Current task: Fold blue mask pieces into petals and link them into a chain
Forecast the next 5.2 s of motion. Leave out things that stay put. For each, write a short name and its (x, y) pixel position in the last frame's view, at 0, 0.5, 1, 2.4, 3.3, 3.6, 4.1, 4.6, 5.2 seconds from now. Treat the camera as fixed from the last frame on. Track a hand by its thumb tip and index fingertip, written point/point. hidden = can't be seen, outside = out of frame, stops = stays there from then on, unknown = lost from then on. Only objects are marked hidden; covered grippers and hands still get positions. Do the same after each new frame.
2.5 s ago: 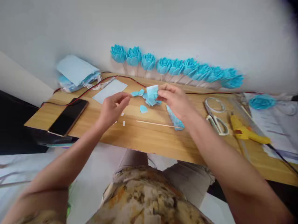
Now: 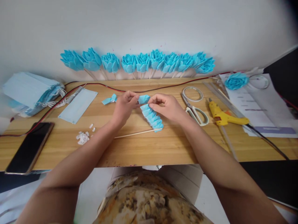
folded blue mask petal: (144, 99) (145, 100) (145, 100) (145, 101) (148, 101) (148, 102) (147, 101) (150, 101) (151, 100)
left hand: (139, 96)/(138, 99) (140, 98)/(139, 100) (141, 98)/(140, 100) (141, 98)/(140, 101) (144, 105)/(141, 93) (145, 106)/(142, 94) (144, 105)/(140, 93) (139, 99)/(137, 90) (129, 94)/(129, 86)
right hand: (150, 106)/(149, 107) (150, 103)/(150, 104) (150, 103)/(151, 103) (150, 103)/(151, 99) (152, 104)/(146, 95) (148, 107)/(144, 97) (153, 102)/(147, 93) (154, 104)/(149, 95) (153, 102)/(153, 89)

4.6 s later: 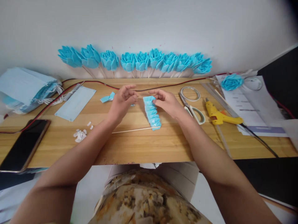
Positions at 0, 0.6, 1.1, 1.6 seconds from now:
left hand: (138, 98)/(136, 89) (128, 92)/(128, 84) (130, 90)/(131, 85) unknown
right hand: (153, 103)/(148, 94) (152, 101)/(152, 88) (158, 92)/(157, 85) (156, 93)/(153, 91)

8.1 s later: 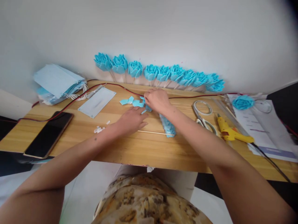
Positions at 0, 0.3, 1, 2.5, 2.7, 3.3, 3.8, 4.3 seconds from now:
folded blue mask petal with white tape: hidden (156, 91) (159, 109) (157, 107) (157, 107) (160, 100) (157, 103) (158, 105)
left hand: (145, 122)/(147, 117) (148, 112)/(150, 112) (158, 111)/(155, 113) (155, 109)/(150, 114) (155, 109)/(150, 113) (156, 106)/(155, 110) (155, 109)/(155, 110) (154, 110)/(154, 111)
right hand: (147, 97)/(146, 99) (161, 92)/(160, 95) (167, 102)/(160, 106) (163, 106)/(162, 112) (162, 108)/(161, 112) (164, 104)/(164, 108) (160, 109)/(159, 112) (159, 111)/(157, 115)

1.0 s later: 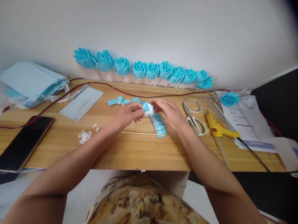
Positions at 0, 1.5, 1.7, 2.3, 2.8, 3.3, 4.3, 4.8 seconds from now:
folded blue mask petal with white tape: (148, 109) (146, 107) (146, 107) (148, 99) (145, 102) (147, 104) stops
left hand: (147, 112)/(143, 113) (143, 109)/(138, 114) (143, 109)/(138, 114) (143, 107)/(143, 110) (143, 109)/(144, 110) (143, 110)/(143, 111) (143, 109)/(142, 112) (141, 111)/(143, 115)
right hand: (155, 102)/(148, 106) (152, 106)/(151, 112) (151, 107)/(150, 111) (153, 104)/(152, 107) (149, 109)/(148, 112) (148, 110)/(146, 115) stops

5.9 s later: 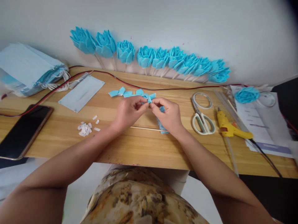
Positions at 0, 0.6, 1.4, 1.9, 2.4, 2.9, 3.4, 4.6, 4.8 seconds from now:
left hand: (146, 104)/(147, 105) (145, 104)/(146, 107) (144, 104)/(146, 108) (144, 92)/(142, 96) (151, 103)/(143, 106) (148, 102)/(142, 107) (145, 99)/(141, 103) (149, 103)/(145, 105) (149, 102)/(145, 104)
right hand: (152, 105)/(149, 107) (151, 105)/(149, 108) (151, 105)/(148, 108) (158, 98)/(156, 102) (151, 104)/(153, 108) (153, 103)/(153, 108) (160, 98)/(155, 99) (152, 105)/(149, 107) (152, 104)/(148, 107)

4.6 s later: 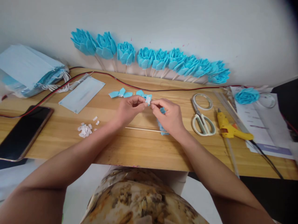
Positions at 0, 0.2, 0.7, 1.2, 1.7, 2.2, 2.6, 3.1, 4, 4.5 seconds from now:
right hand: (152, 106)/(149, 108) (152, 106)/(148, 108) (153, 104)/(155, 106) (152, 107)/(156, 111) (153, 106)/(154, 109) (152, 106)/(153, 109) stops

